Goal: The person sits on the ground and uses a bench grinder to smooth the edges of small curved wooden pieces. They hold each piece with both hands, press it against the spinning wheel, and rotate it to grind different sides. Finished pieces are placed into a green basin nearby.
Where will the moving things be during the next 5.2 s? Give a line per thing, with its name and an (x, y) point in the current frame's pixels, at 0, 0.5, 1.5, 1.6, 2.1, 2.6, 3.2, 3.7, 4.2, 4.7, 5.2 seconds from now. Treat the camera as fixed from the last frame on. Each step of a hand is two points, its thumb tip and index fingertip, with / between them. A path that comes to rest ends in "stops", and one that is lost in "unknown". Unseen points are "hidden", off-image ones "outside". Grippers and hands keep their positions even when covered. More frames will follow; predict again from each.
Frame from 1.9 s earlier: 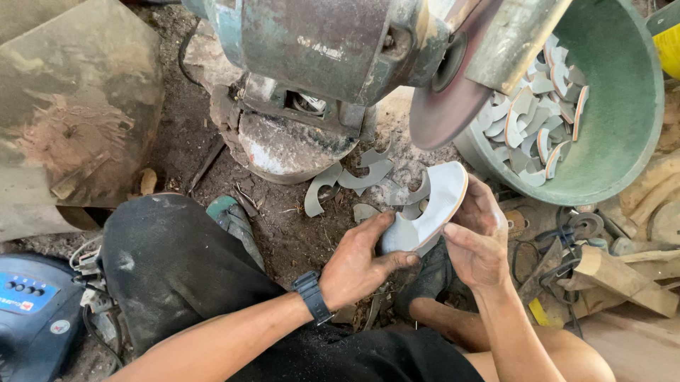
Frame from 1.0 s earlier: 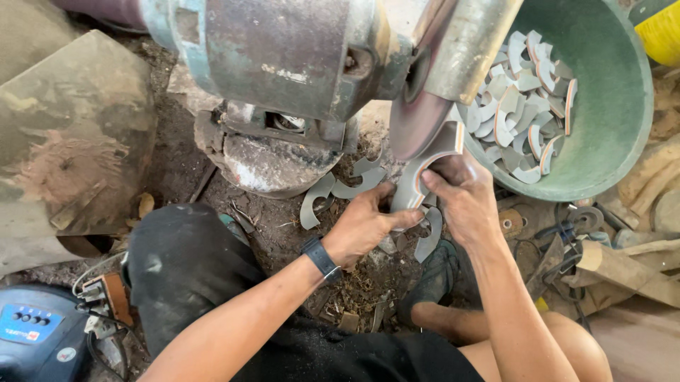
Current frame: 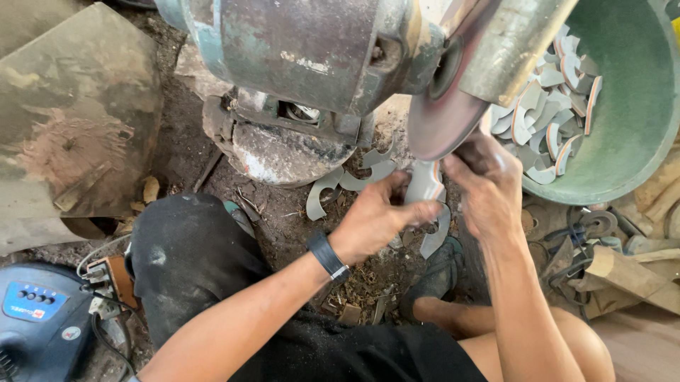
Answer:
curved grey wooden piece: (426, 177) (438, 172) (422, 177) (420, 180) (404, 194) (422, 175) (404, 196) (417, 174) (405, 197) (413, 181) (388, 200)
left hand: (437, 209)/(419, 185) (442, 221)/(404, 177) (429, 203)/(425, 196) (425, 208)/(423, 199) (402, 250)/(395, 235) (429, 199)/(426, 191) (404, 245)/(400, 243) (424, 204)/(423, 202) (409, 255)/(392, 232) (419, 212)/(414, 210) (390, 255)/(381, 234)
right hand: (445, 163)/(451, 140) (454, 171)/(461, 154) (432, 158)/(440, 118) (428, 164)/(434, 129) (410, 207)/(406, 187) (438, 148)/(447, 108) (412, 199)/(414, 162) (432, 140)/(431, 114) (423, 194)/(430, 158) (434, 150)/(438, 120) (410, 196)/(418, 163)

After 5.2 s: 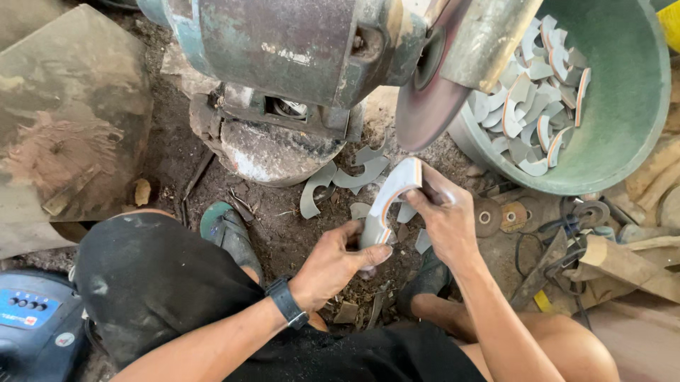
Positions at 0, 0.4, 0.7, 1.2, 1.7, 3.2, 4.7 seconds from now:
curved grey wooden piece: (385, 197) (396, 192) (519, 107) hidden hidden hidden hidden
curved grey wooden piece: (360, 210) (360, 210) (360, 210) (389, 204) (418, 198) (423, 159) (407, 177)
left hand: (387, 251)/(378, 232) (383, 241)/(360, 201) (375, 225)/(359, 202) (379, 227)/(370, 218) (405, 243)/(386, 215) (424, 175)/(418, 168) (417, 205)/(399, 183)
right hand: (405, 193)/(413, 160) (430, 196)/(429, 172) (512, 170)/(506, 165) (368, 237)/(375, 214) (414, 203)/(404, 185) (436, 136)/(438, 100) (436, 163)/(433, 126)

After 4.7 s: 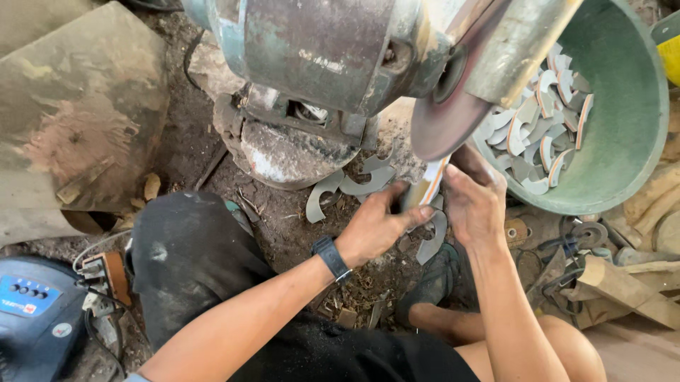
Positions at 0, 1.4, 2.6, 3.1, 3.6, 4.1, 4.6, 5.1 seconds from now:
curved grey wooden piece: (428, 183) (423, 197) (437, 187) (434, 173) (432, 176) (413, 192) (424, 181) (406, 198)
left hand: (429, 212)/(411, 190) (412, 243)/(395, 209) (426, 227)/(420, 216) (444, 198)/(432, 183) (440, 193)/(436, 185) (417, 227)/(413, 223) (433, 205)/(427, 199) (409, 239)/(400, 228)
right hand: (451, 172)/(449, 137) (434, 204)/(439, 164) (451, 191)/(467, 152) (450, 156)/(471, 114) (445, 153)/(462, 111) (422, 191)/(428, 161) (442, 158)/(454, 122) (416, 195)/(429, 160)

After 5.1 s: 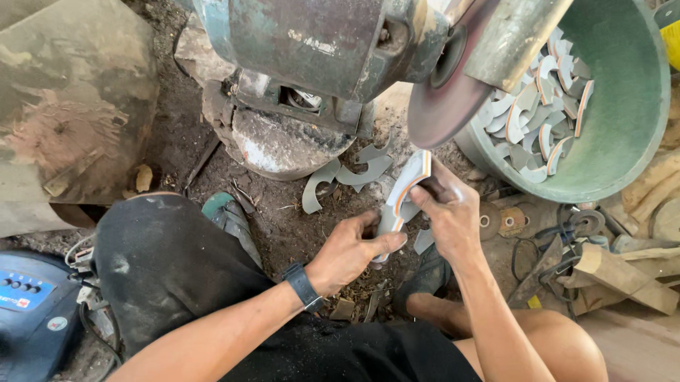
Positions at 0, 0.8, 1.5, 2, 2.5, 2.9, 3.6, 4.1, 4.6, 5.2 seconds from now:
curved grey wooden piece: (399, 193) (418, 175) (389, 189) (408, 179) (407, 181) (492, 156) hidden hidden hidden hidden
curved grey wooden piece: (313, 183) (313, 183) (313, 183) (313, 183) (313, 183) (313, 183) (317, 183) (399, 244) (449, 199) (444, 163)
left hand: (402, 235)/(394, 224) (418, 220)/(397, 199) (388, 242)/(364, 213) (410, 218)/(404, 209) (412, 216)/(408, 210) (375, 220)/(362, 193) (348, 272)/(356, 250) (361, 277)/(368, 224) (425, 239)/(403, 195) (428, 184)/(415, 178)
right hand: (410, 191)/(422, 154) (433, 173)/(452, 134) (409, 196)/(416, 163) (424, 170)/(433, 138) (426, 168)/(432, 138) (524, 178)/(520, 172) (312, 214)/(319, 185) (402, 228)/(398, 223) (459, 175)/(454, 150) (453, 145)/(455, 110)

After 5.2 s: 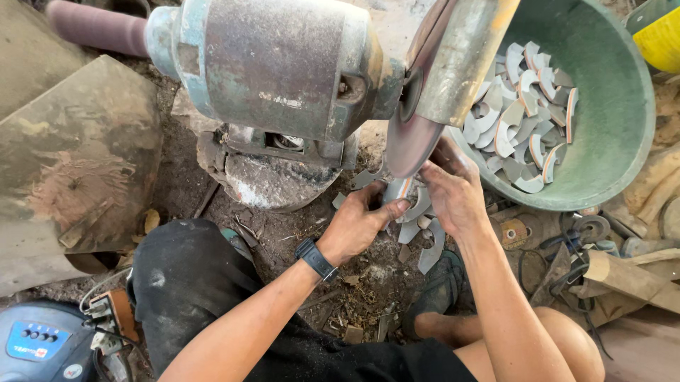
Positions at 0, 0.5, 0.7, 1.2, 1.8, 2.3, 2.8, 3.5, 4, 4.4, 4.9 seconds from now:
curved grey wooden piece: (398, 190) (393, 182) (392, 182) (385, 207) (370, 218) (372, 229) (380, 196) (371, 211) (378, 244) (404, 234) (389, 187)
left hand: (404, 204)/(395, 198) (405, 194)/(400, 194) (404, 193)/(400, 193) (399, 224)/(394, 217) (403, 231)/(384, 204) (399, 259)/(378, 229) (406, 201)/(395, 194) (396, 230)/(381, 209) (389, 274)/(370, 230) (380, 230)/(397, 231) (417, 221)/(403, 202)
right hand: (423, 165)/(422, 131) (419, 157)/(418, 125) (419, 155)/(418, 127) (411, 181)/(410, 149) (416, 190)/(418, 151) (413, 219)/(414, 178) (426, 162)/(424, 142) (408, 188)/(410, 155) (418, 240)/(423, 196) (435, 207)/(444, 174) (421, 175)/(437, 134)

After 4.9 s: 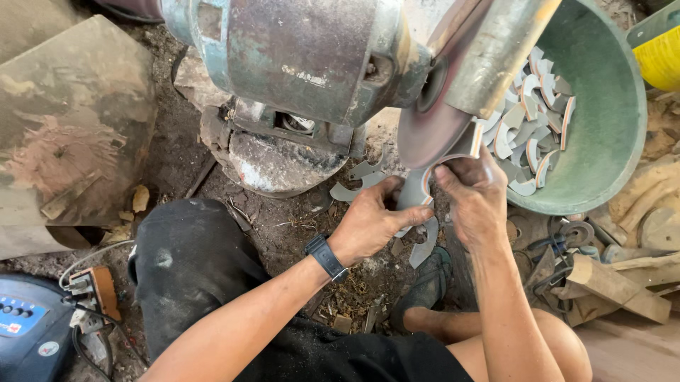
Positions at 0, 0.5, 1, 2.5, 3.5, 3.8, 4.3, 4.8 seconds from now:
curved grey wooden piece: (422, 177) (414, 181) (409, 186) (393, 200) (394, 196) (383, 210) (407, 186) (383, 209)
left hand: (428, 216)/(411, 197) (425, 197)/(422, 190) (414, 211)/(410, 208) (399, 235)/(395, 232) (402, 222)/(397, 220) (385, 255)/(360, 229) (411, 222)/(402, 212) (385, 258)/(372, 235)
right hand: (435, 170)/(453, 130) (431, 156)/(444, 117) (421, 170)/(427, 137) (409, 188)/(414, 160) (409, 175)/(416, 147) (403, 210)/(415, 173) (427, 171)/(446, 135) (402, 212)/(411, 174)

